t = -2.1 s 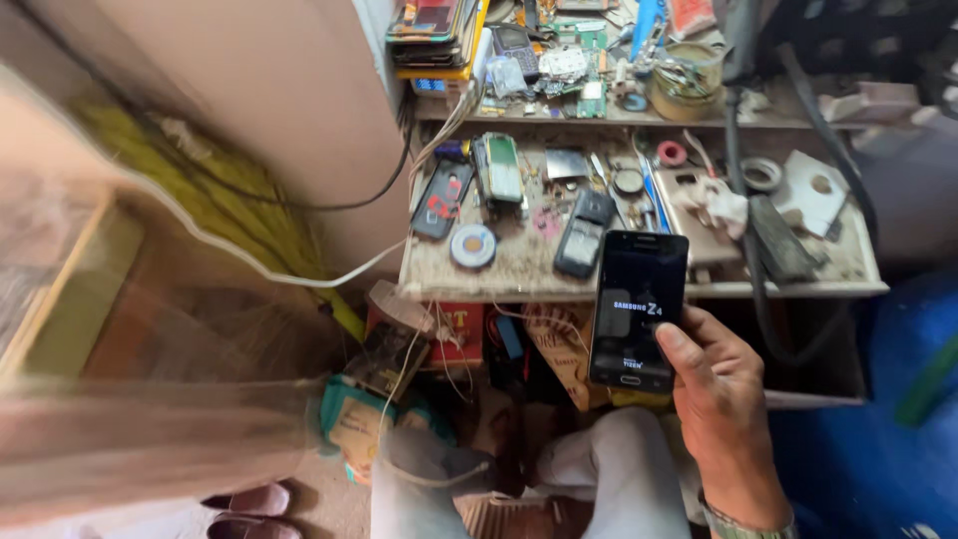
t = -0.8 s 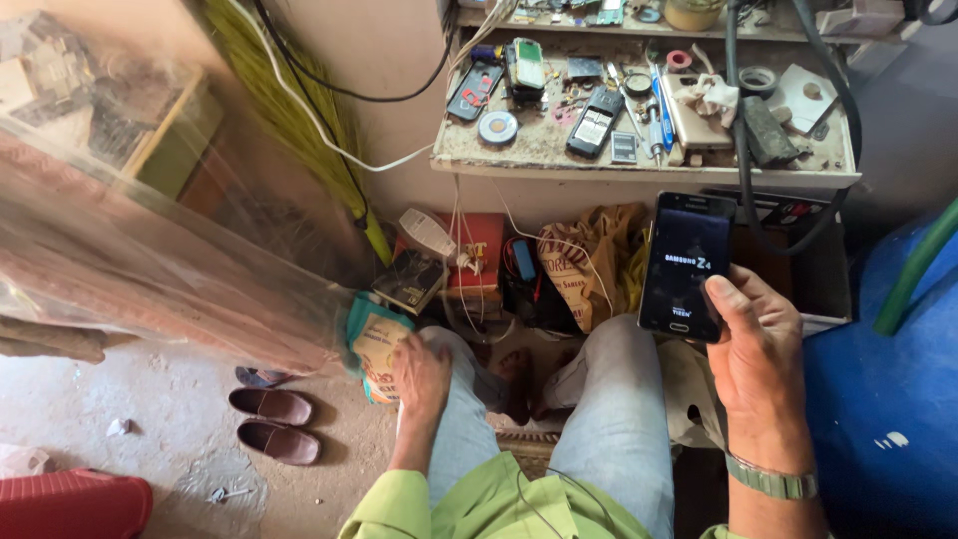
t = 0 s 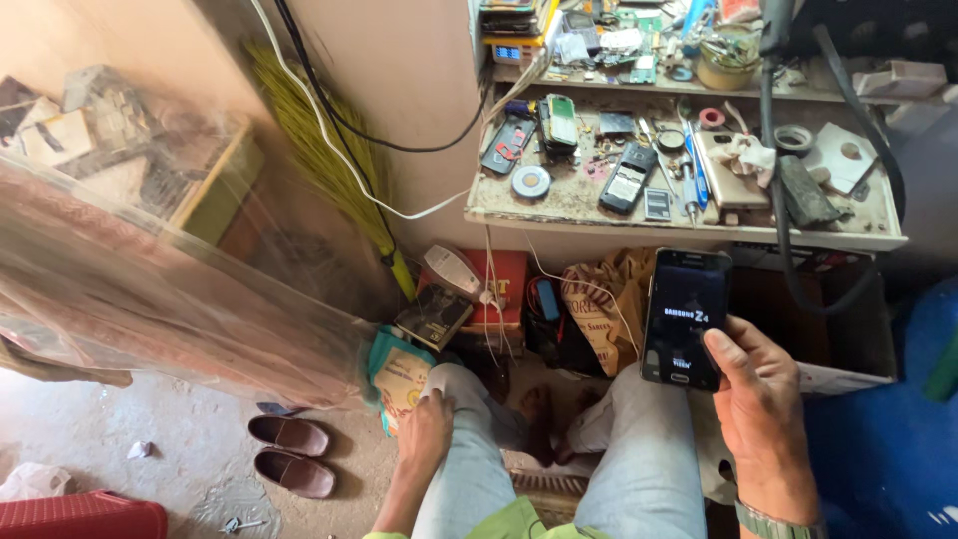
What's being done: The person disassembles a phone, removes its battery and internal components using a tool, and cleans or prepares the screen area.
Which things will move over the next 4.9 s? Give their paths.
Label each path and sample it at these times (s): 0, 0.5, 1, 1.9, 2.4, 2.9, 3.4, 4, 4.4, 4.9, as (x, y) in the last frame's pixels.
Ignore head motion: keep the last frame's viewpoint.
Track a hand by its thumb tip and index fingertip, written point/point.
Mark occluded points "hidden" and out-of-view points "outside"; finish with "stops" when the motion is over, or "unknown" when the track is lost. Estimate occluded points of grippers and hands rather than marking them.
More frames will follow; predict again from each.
black Samsung smartphone: (686, 319) (730, 334) (775, 357) (574, 358) (488, 395) (466, 412) (534, 408) (598, 404) (604, 411) (551, 386)
white charging cable: (596, 286) (596, 286) (596, 286) (596, 286) (595, 295) (644, 280) (655, 275) (540, 326) (546, 302) (576, 337)
Samsung phone battery: hidden hidden hidden hidden (493, 408) (470, 424) (535, 415) hidden hidden hidden
left hand: (449, 400)/(437, 408) (278, 34)/outside (322, 72)/(307, 44) (587, 374)/(560, 329) (500, 404)/(513, 367) (482, 422)/(484, 385) (543, 428)/(563, 385) (591, 435)/(609, 381) (587, 439)/(606, 375) (552, 421)/(559, 354)
right hand: (715, 339)/(703, 317) (753, 338)/(745, 325) (778, 364)/(785, 358) (578, 383)/(590, 354) (617, 356)/(630, 352) (663, 309)/(660, 311) (680, 307)/(673, 305) (639, 350)/(622, 336) (612, 358)/(603, 350) (682, 364)/(673, 361)

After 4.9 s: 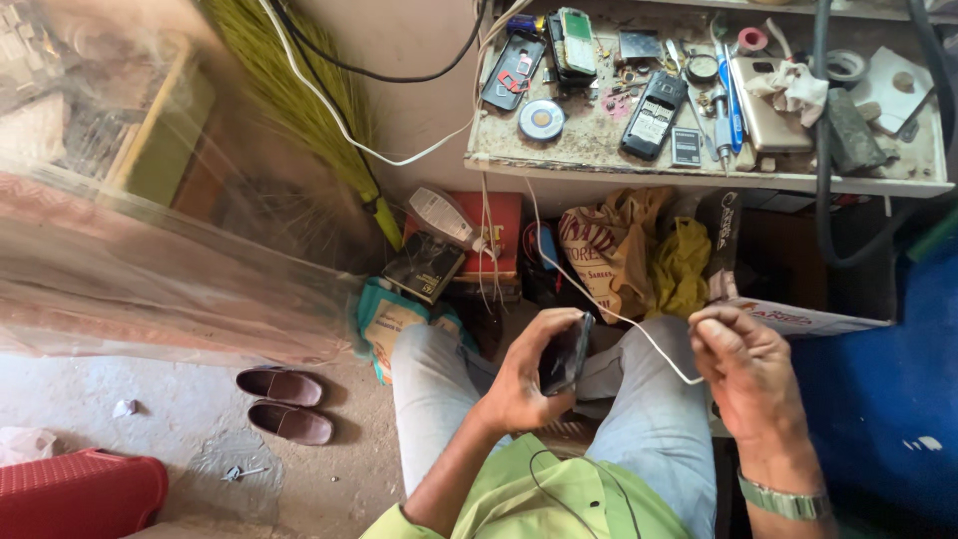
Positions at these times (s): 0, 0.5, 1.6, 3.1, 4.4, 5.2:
black Samsung smartphone: (566, 355) (536, 329) (558, 322) (513, 280) (496, 303) (529, 323)
white charging cable: (606, 311) (591, 326) (604, 391) (565, 363) (559, 406) (513, 295)
left hand: (565, 391)/(577, 321) (568, 348)/(545, 290) (531, 305)/(589, 308) (455, 261)/(537, 238) (437, 288)/(496, 284) (478, 313)/(555, 313)
right hand: (708, 328)/(697, 324) (658, 352)/(647, 318) (600, 344)/(598, 316) (608, 354)/(588, 336) (547, 341)/(527, 359) (541, 336)/(548, 309)

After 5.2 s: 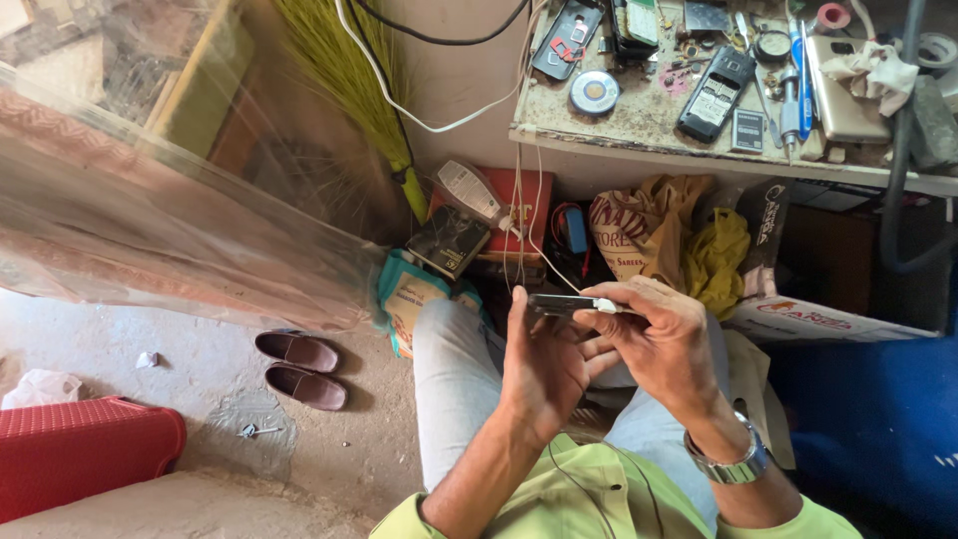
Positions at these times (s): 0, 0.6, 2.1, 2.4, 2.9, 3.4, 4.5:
black Samsung smartphone: (566, 304) (565, 307) (554, 283) (564, 276) (562, 275) (577, 272) (657, 273)
white charging cable: (557, 273) (560, 271) (611, 357) (643, 334) (607, 360) (673, 326) (740, 233)
left hand: (513, 290)/(593, 296) (517, 294)/(597, 297) (513, 277)/(571, 263) (517, 272)/(576, 265) (516, 266)/(579, 268) (525, 261)/(595, 256) (604, 246)/(673, 249)
right hand: (581, 318)/(590, 290) (583, 323)/(589, 295) (606, 334)/(594, 316) (603, 338)/(597, 314) (601, 335)/(592, 315) (641, 320)/(636, 303) (792, 236)/(775, 197)

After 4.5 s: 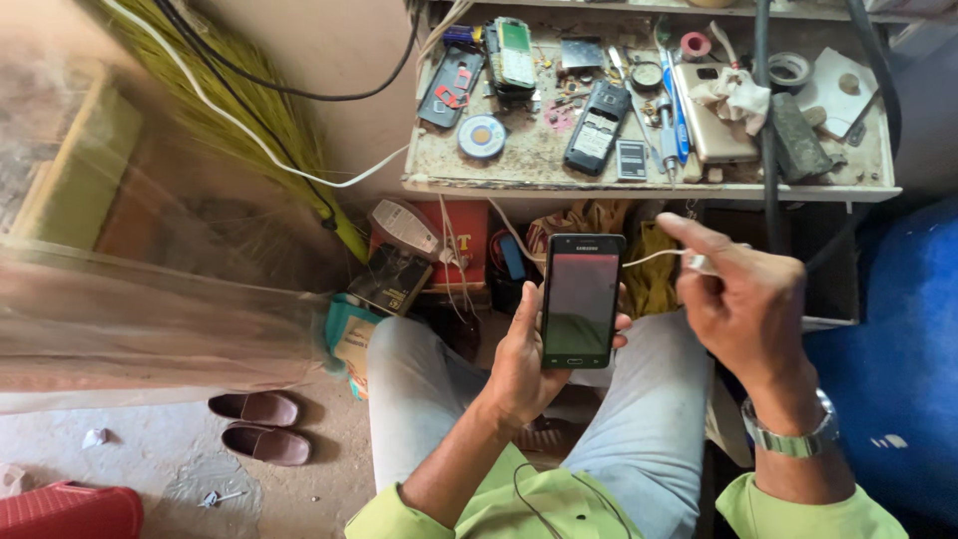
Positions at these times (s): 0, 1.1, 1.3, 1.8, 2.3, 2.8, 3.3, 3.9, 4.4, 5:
black Samsung smartphone: (581, 301) (553, 301) (555, 308) (547, 301) (545, 304) (549, 307) (540, 304) (532, 300) (539, 301) (550, 310)
white charging cable: (647, 258) (615, 313) (496, 274) (605, 315) (598, 255) (602, 335) (597, 329) (582, 334) (599, 307) (634, 321)
left hand: (524, 281)/(595, 275) (492, 287)/(572, 286) (499, 288)/(573, 287) (488, 288)/(558, 284) (489, 287)/(567, 287) (504, 290)/(567, 286) (493, 295)/(557, 283) (487, 289)/(550, 276) (492, 295)/(544, 276) (511, 293)/(558, 308)
right hand: (695, 256)/(672, 221) (579, 375)/(550, 347) (619, 280)/(587, 255) (570, 375)/(548, 354) (632, 282)/(622, 256) (579, 339)/(579, 320) (595, 334)/(593, 313) (566, 341)/(579, 299) (555, 341)/(578, 297) (624, 341)/(621, 310)

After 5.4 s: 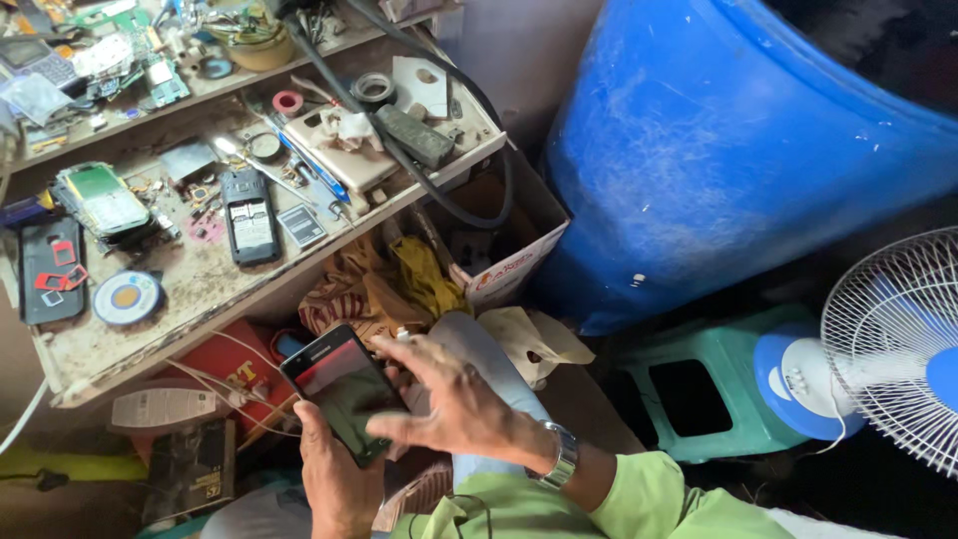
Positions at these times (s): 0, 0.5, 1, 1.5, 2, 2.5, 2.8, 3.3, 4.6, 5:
black Samsung smartphone: (346, 395) (336, 403) (320, 404) (319, 406) (317, 415) (302, 427) (268, 477) (269, 464) (280, 453) (297, 444)
white charging cable: (401, 341) (383, 378) (371, 384) (361, 373) (352, 362) (373, 382) (348, 343) (312, 353) stops
Samsung phone battery: hidden hidden hidden hidden hidden hidden hidden (268, 482) (277, 475) (281, 464)
left hand: (302, 405)/(368, 379) (273, 424)/(343, 370) (250, 435)/(327, 371) (251, 437)/(334, 375) (244, 443)/(326, 379) (266, 434)/(280, 399) (226, 489)/(242, 422) (211, 467)/(282, 400) (228, 446)/(313, 401) (241, 447)/(321, 404)
right hand: (373, 429)/(374, 335) (370, 422)/(356, 345) (362, 403)/(348, 343) (354, 382)/(346, 323) (357, 336)/(342, 319) (388, 357)/(366, 348) (371, 279)/(376, 234) (314, 483)/(291, 479) (336, 476)/(289, 457) (345, 475)/(290, 484)

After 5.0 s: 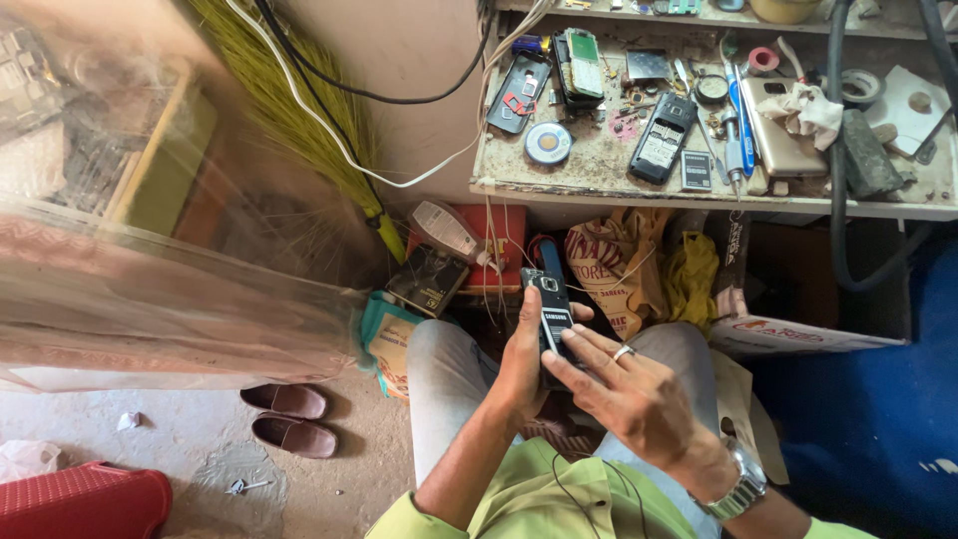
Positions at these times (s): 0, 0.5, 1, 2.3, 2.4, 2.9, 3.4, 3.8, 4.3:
black Samsung smartphone: (549, 325) (556, 328) (550, 335) (564, 329) (568, 323) (570, 323) (569, 326) (564, 334) (567, 344)
Samsung phone battery: (558, 332) (710, 234) (707, 114) stops
left hand: (522, 292)/(583, 314) (508, 291)/(599, 294) (498, 299)/(582, 292) (526, 295)/(585, 293) (526, 291)/(579, 286) (528, 292)/(572, 298) (531, 294)/(573, 292) (591, 328)/(534, 268) (597, 342)/(548, 269)
right hand: (578, 381)/(552, 351) (729, 262)/(741, 229) (738, 131)/(734, 122) (616, 336)/(603, 321) (608, 347)/(595, 329) (608, 356)/(593, 337) (607, 359)/(592, 339) (606, 355)/(601, 330) (753, 139)/(773, 121)

